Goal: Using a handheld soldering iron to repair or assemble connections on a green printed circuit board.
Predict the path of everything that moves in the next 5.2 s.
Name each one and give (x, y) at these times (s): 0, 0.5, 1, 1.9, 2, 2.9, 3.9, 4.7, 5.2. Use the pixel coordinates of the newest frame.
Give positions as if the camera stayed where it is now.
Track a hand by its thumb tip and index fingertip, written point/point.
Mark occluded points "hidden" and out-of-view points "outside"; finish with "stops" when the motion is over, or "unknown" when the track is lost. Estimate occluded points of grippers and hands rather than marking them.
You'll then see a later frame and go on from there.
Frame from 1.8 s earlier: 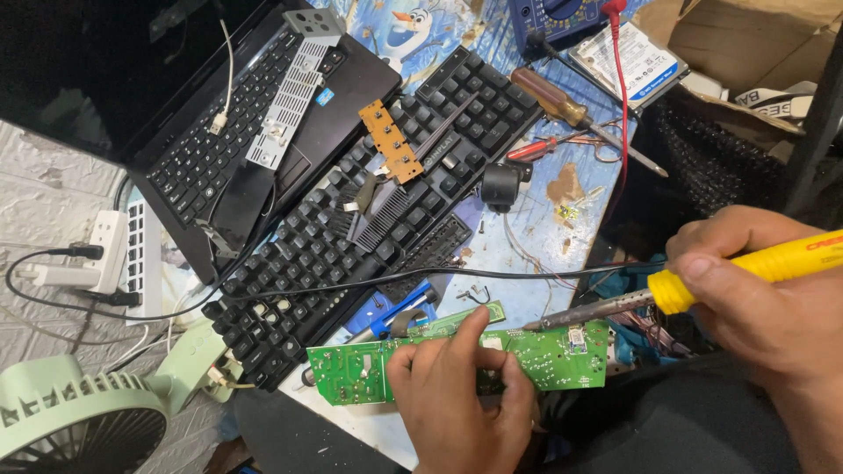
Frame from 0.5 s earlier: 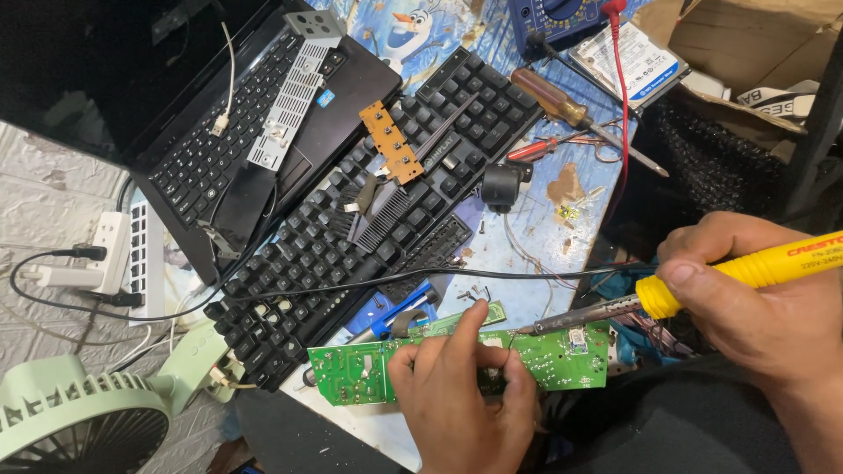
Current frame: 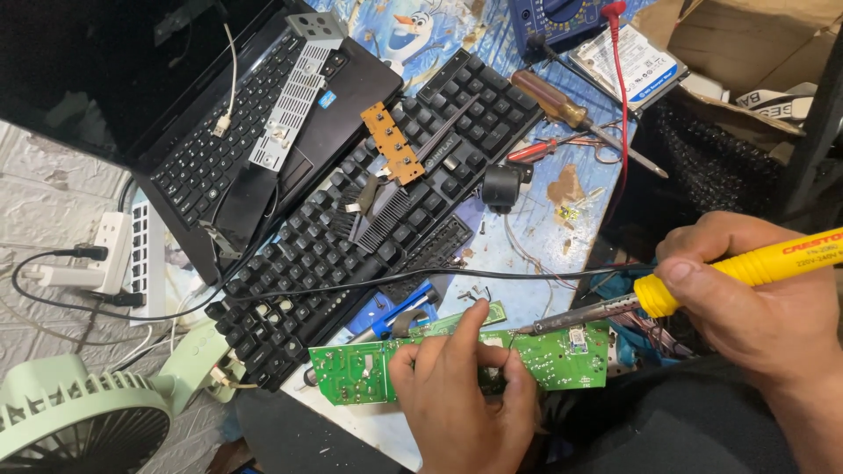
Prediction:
yellow soldering iron: (673, 291) (675, 296) (684, 288) (721, 247) (719, 250) (680, 278) (690, 279) (671, 279) (672, 279)
left hand: (513, 357)/(486, 308) (514, 357)/(485, 308) (516, 359)/(484, 310) (494, 359)/(500, 344) (484, 366)/(497, 358) (503, 357)/(491, 338) (504, 358)/(488, 332) stops
right hand: (666, 269)/(680, 287) (669, 277)/(679, 293) (680, 265)/(692, 290) (743, 222)/(742, 244) (734, 226)/(732, 244) (679, 251)/(693, 277) (704, 259)/(710, 276) (672, 249)/(695, 277) (670, 247)/(690, 275)

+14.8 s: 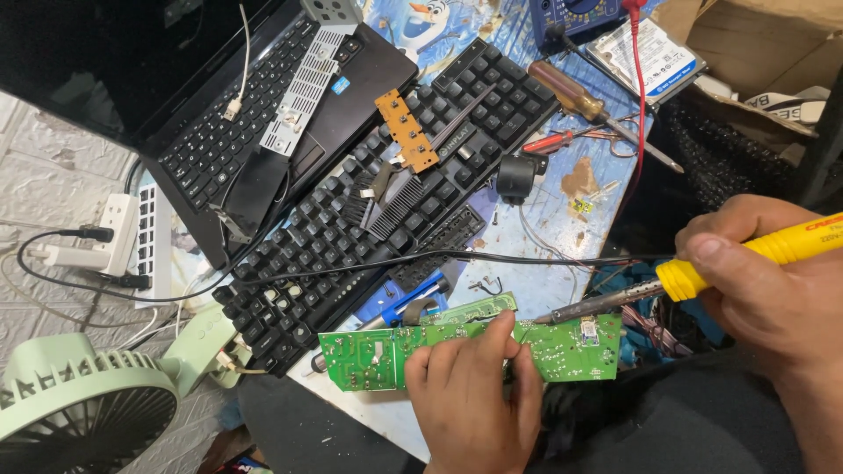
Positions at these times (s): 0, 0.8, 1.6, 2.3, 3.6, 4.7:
yellow soldering iron: (695, 275) (731, 257) (742, 266) (752, 292) (762, 334) (726, 344)
thin solder wire: (526, 334) hidden hidden hidden hidden (539, 367)
left hand: (521, 348)/(512, 316) (510, 355)/(499, 328) (490, 374)/(472, 394) (480, 400)/(488, 380) (527, 372)/(520, 373) (529, 378)/(522, 377)
right hand: (692, 242)/(710, 269) (739, 225)/(747, 253) (744, 233)/(753, 256) (787, 283)/(733, 272) (773, 323)/(742, 308) (732, 330)/(714, 318)

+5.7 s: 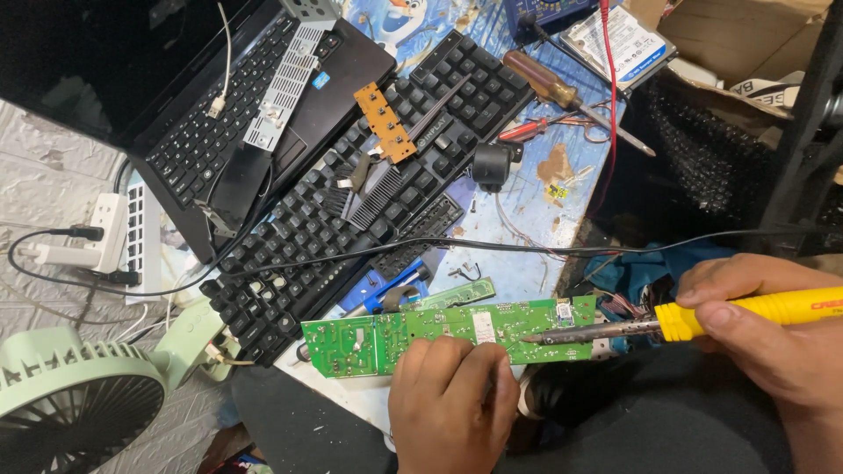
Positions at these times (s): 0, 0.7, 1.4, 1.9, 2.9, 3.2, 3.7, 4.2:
yellow soldering iron: (695, 320) (747, 274) (720, 319) (703, 320) (708, 318) (714, 319) (702, 323) (704, 323)
left hand: (505, 359)/(499, 358) (487, 364)/(489, 363) (503, 365)/(501, 363) (505, 359)/(502, 361) (500, 364)/(492, 356) (509, 367)/(507, 364) stops
right hand: (696, 305)/(683, 299) (787, 282)/(754, 258) (741, 308)/(709, 297) (718, 302)/(698, 300) (729, 301)/(707, 293) (739, 304)/(715, 300) (713, 304)/(697, 303) (717, 305)/(701, 303)

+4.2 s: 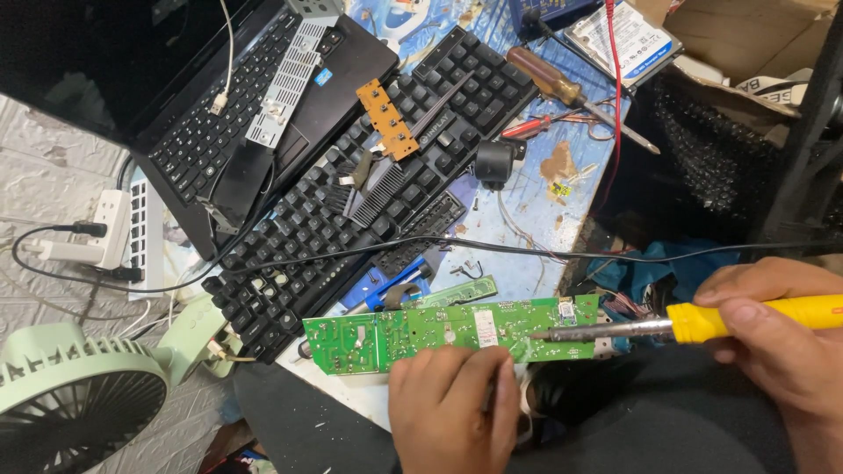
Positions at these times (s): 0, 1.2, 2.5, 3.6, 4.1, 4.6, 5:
right hand: (720, 303)/(703, 302) (716, 313)/(697, 302) (721, 311)/(703, 298) (725, 308)/(706, 298) (721, 310)/(705, 301) (719, 311)/(702, 302) (740, 299)/(720, 295)

